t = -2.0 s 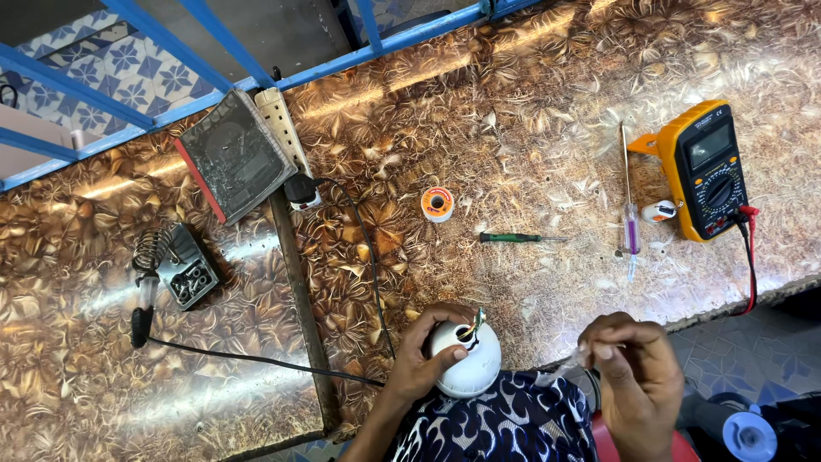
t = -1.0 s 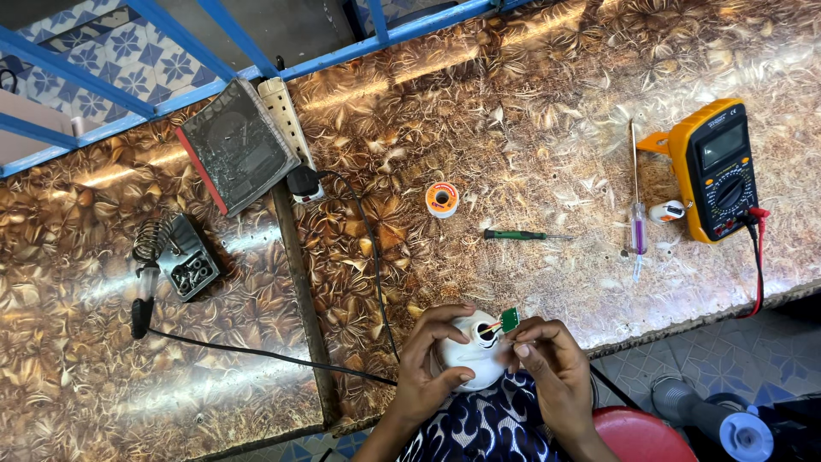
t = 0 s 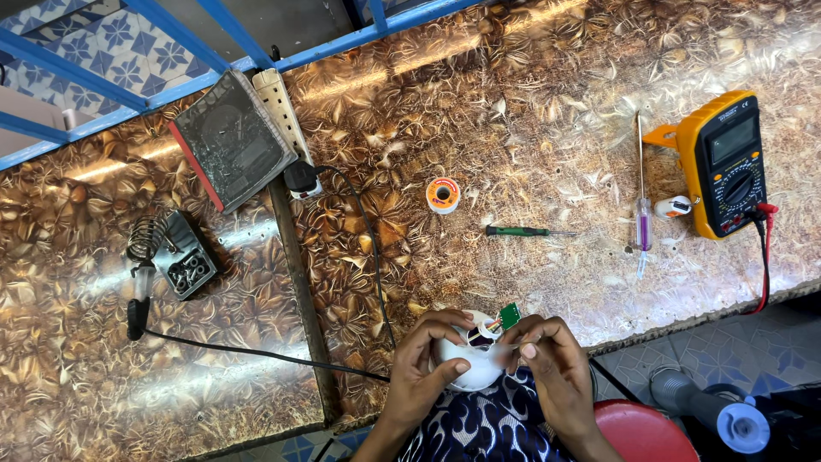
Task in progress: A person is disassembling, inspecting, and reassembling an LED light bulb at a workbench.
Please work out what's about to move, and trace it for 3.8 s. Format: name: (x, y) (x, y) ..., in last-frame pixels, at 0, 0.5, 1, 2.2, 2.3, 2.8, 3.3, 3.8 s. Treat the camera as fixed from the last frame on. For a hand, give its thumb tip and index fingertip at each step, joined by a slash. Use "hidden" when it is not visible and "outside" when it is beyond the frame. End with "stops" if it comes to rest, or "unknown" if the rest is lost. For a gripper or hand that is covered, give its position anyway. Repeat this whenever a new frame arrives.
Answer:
thin clear plastic strip: (500, 350) (503, 346) hidden (508, 373) (500, 386) hidden hidden hidden
left hand: (463, 365)/(462, 342) (470, 358)/(469, 353) (466, 366)/(465, 363) (466, 380)/(466, 371) (477, 388)/(472, 364) (485, 379)/(471, 338) (479, 365)/(478, 339) (475, 371)/(477, 338)
right hand: (529, 348)/(525, 346) (530, 344)/(525, 344) (533, 344)/(532, 347) (496, 387)/(497, 373) (512, 394)/(519, 385) (541, 337)/(533, 341) (540, 343)/(531, 343) (526, 354)/(519, 353)

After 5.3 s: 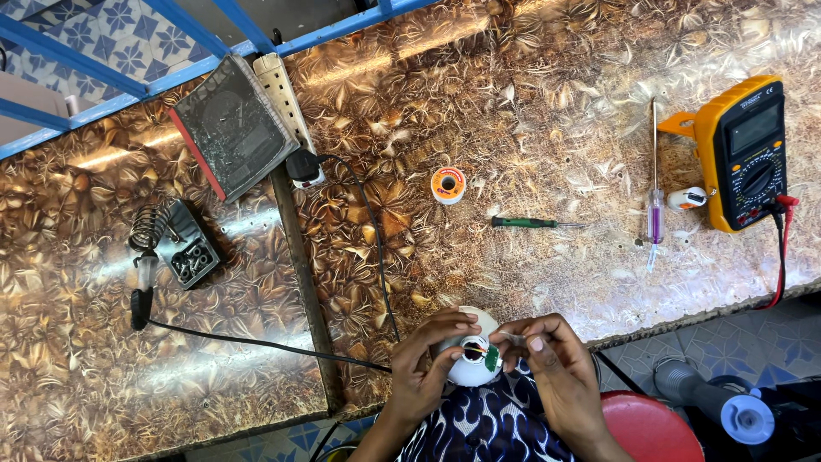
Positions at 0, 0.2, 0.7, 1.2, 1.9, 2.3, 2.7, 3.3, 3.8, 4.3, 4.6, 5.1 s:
left hand: (461, 349)/(466, 330) (464, 364)/(470, 336) (468, 367)/(456, 350) (477, 384)/(462, 351) (468, 381)/(462, 348) (478, 373)/(467, 339) (465, 366)/(469, 342) (464, 371)/(468, 348) (466, 374)/(470, 350) (469, 369)/(471, 344) stops
right hand: (536, 340)/(526, 339) (535, 340)/(526, 335) (527, 342)/(518, 341) (523, 341)/(515, 344) (521, 341)/(511, 342) (524, 339)/(515, 340) (522, 340)/(513, 343) (519, 341)/(512, 344) (521, 339)/(510, 339) stops

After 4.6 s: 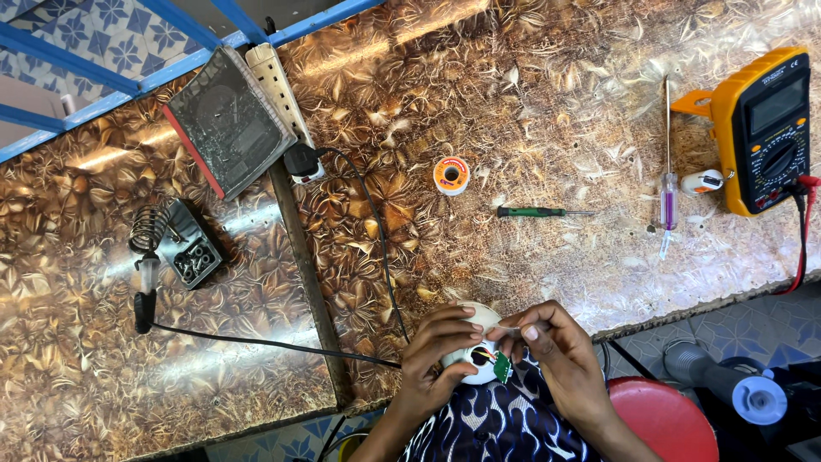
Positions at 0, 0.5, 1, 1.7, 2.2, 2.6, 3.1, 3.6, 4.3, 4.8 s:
thin clear plastic strip: (507, 329) (503, 327) (515, 311) (510, 360) hidden hidden hidden hidden hidden hidden
left hand: (479, 367)/(477, 339) (473, 366)/(476, 339) (483, 346)/(484, 317) (481, 351)/(485, 321) (478, 350)/(484, 320) (478, 348)/(484, 319) (478, 386)/(486, 318) (480, 351)/(481, 323) (472, 354)/(475, 325) (482, 352)/(480, 321)
right hand: (528, 328)/(518, 330) (524, 329)/(516, 330) (546, 315)/(537, 312) (527, 368)/(526, 362) (506, 357)/(508, 351) (498, 348)/(504, 342) (501, 348)/(506, 340) (505, 347)/(505, 336) (521, 325)/(510, 304) (520, 316)/(506, 306)

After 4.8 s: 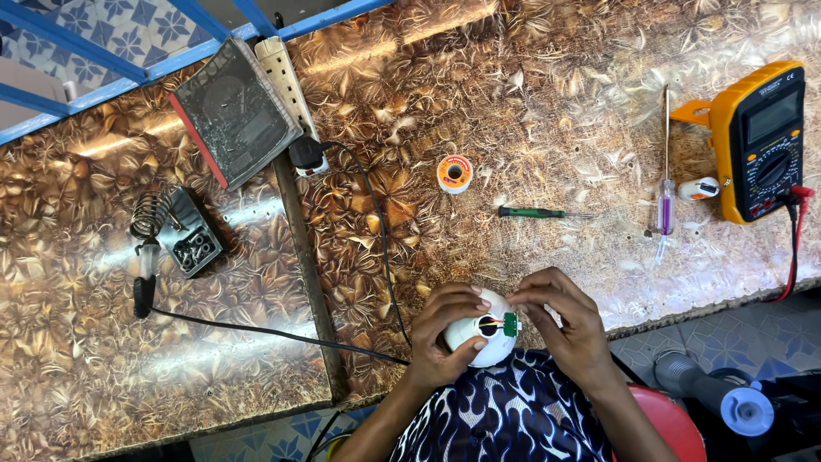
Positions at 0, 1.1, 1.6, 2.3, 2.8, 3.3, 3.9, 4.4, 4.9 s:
left hand: (484, 341)/(483, 312) (479, 349)/(467, 319) (490, 359)/(483, 301) (491, 360)/(479, 333) (478, 353)/(470, 327) (470, 338)/(473, 326) (467, 314)/(471, 312) (480, 312)/(480, 303) (475, 293)/(479, 304)
right hand: (522, 309)/(508, 298) (497, 318)/(483, 312) (488, 324)/(496, 295) (495, 320)/(486, 326) (501, 379)/(473, 327) (490, 359)/(476, 326) (492, 344)/(482, 313) (510, 331)/(492, 306) (486, 340)/(490, 311)

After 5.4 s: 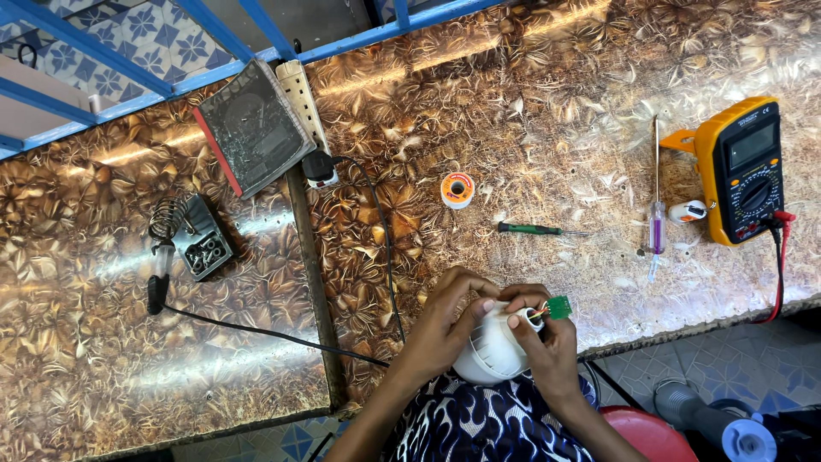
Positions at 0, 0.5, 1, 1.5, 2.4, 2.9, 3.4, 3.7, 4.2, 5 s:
white LED bulb with wired green circuit board: (494, 344) (483, 350) (476, 353) (471, 357) stops
left hand: (486, 299)/(493, 295) (488, 317)/(494, 310) (484, 303)/(472, 315) (481, 308)/(482, 319) (483, 319)/(484, 315) (488, 320)/(492, 314) (489, 322)/(487, 318) (483, 326)/(484, 322) (482, 322)/(482, 317) (483, 305)/(482, 313)
right hand: (510, 315)/(507, 310) (503, 323)/(500, 311) (495, 320)/(492, 311) (492, 314)/(490, 317) (498, 312)/(501, 322) (499, 311)/(502, 321) (497, 314)/(499, 322) (497, 314)/(499, 321) (496, 315)/(500, 323) (492, 320)/(492, 309)

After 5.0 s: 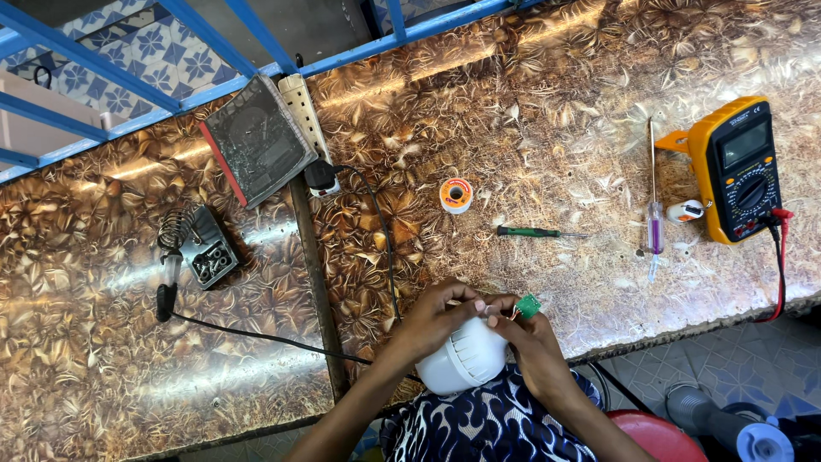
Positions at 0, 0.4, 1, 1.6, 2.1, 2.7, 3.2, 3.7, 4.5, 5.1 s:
left hand: (481, 305)/(480, 313) (482, 307)/(480, 303) (484, 316)/(489, 311) (485, 314)/(480, 312) (485, 318)/(482, 315) (484, 322)/(485, 309) (487, 318)/(486, 316) (482, 324)/(484, 320) (467, 323)/(467, 323) (453, 330)/(455, 324)
right hand: (490, 319)/(489, 309) (487, 316)/(491, 318) (488, 318)/(495, 317) (489, 314)/(489, 321) (487, 316)/(486, 316) (486, 320)/(493, 320) (487, 320)/(493, 319) (487, 319)/(490, 323) (492, 324)/(478, 315) (483, 346)/(469, 324)

